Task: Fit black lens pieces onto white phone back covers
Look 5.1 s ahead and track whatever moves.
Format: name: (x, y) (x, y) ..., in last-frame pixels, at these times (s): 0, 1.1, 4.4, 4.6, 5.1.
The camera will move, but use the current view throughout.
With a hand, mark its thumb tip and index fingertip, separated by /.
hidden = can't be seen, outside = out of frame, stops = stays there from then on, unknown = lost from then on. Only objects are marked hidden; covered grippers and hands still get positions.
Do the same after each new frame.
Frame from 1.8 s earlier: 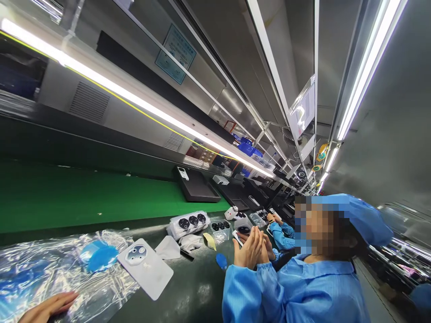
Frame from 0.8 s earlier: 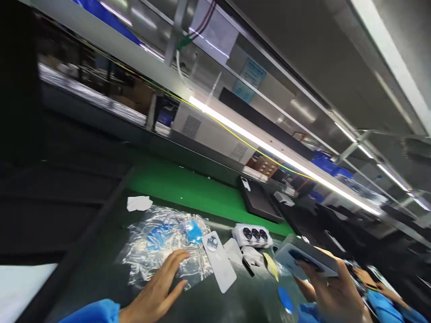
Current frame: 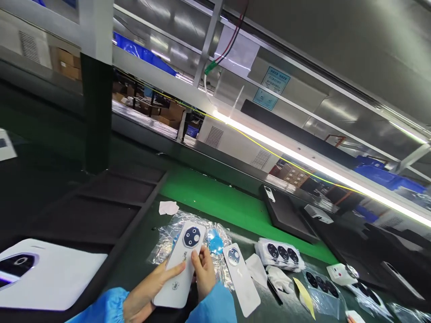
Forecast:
white phone back cover: (180, 265) (199, 277) (217, 302) (204, 318) outside
left hand: (194, 261)/(191, 251) (191, 249)/(196, 250) (185, 218)/(185, 208) (181, 260)/(183, 244) (133, 305)/(146, 269)

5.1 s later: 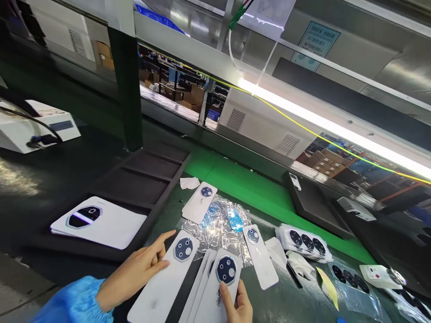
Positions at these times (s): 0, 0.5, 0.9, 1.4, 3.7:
white phone back cover: (220, 291) (245, 302) (251, 311) outside (273, 315)
white phone back cover: (164, 278) (176, 268) stops
white phone back cover: hidden (206, 292) (206, 297) (209, 289) (211, 274)
white phone back cover: hidden (225, 295) (225, 302) (230, 311) hidden
left hand: (167, 258)/(176, 233) outside/(211, 297) outside/(204, 299) outside unknown
right hand: (225, 281)/(222, 278) (246, 297)/(242, 289) (249, 300)/(248, 293) outside unknown

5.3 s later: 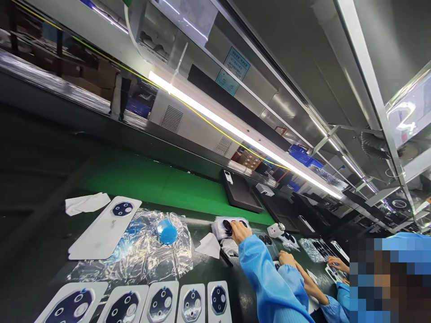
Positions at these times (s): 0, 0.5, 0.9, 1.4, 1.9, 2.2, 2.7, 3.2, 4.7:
clear sheet of black lens pieces: (233, 226) (233, 218) (233, 210) (178, 256) (176, 256) (169, 262) (178, 259) (166, 255) (171, 236)

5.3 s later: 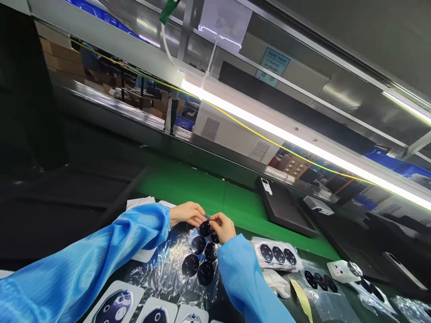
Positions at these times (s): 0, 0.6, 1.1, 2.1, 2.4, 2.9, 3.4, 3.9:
clear sheet of black lens pieces: (201, 249) (202, 250) (201, 251) (200, 260) (198, 260) (199, 259) (201, 261) (204, 261)
clear protective film: hidden hidden hidden hidden hidden hidden (209, 274) (213, 308)
left hand: (208, 211)/(208, 214) (208, 211)/(208, 212) (205, 214)/(203, 213) (212, 225)/(212, 220) (216, 240)/(217, 236) (212, 239)/(215, 234) (206, 239)/(216, 239) (205, 238)/(215, 239)
right hand: (207, 219)/(208, 220) (204, 212)/(203, 215) (204, 230)/(204, 235) (215, 261)/(212, 270) (220, 253)/(212, 253) (215, 237)/(217, 237) (213, 269)/(218, 276) outside

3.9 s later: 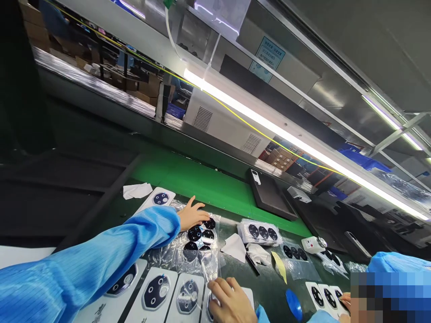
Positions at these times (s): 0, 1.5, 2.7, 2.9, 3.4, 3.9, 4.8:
clear protective film: (209, 271) (224, 286) (169, 217) (168, 220) (167, 232) hidden hidden
left hand: (201, 221)/(210, 221) (159, 288)/(180, 271) (152, 217)/(162, 210) (158, 218)/(168, 204) (174, 218)/(174, 212) (171, 224)/(186, 221) (165, 223)/(175, 224)
right hand: (207, 294)/(214, 307) (224, 271)/(221, 256) (170, 207)/(176, 197) (169, 215)/(175, 205) (187, 233)/(180, 228) (250, 282)/(245, 267) (253, 260)/(244, 252)

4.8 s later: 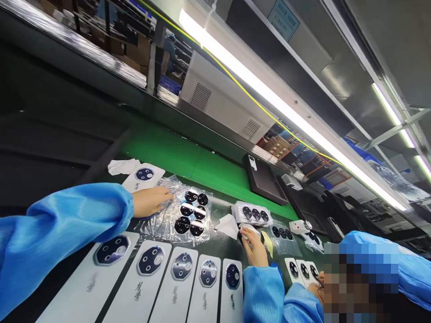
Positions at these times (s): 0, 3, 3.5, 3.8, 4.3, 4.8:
right hand: (245, 238)/(238, 231) (269, 225)/(274, 236) (283, 225)/(276, 231) (262, 293)/(258, 293) (252, 297)/(245, 294) (247, 294)/(241, 292)

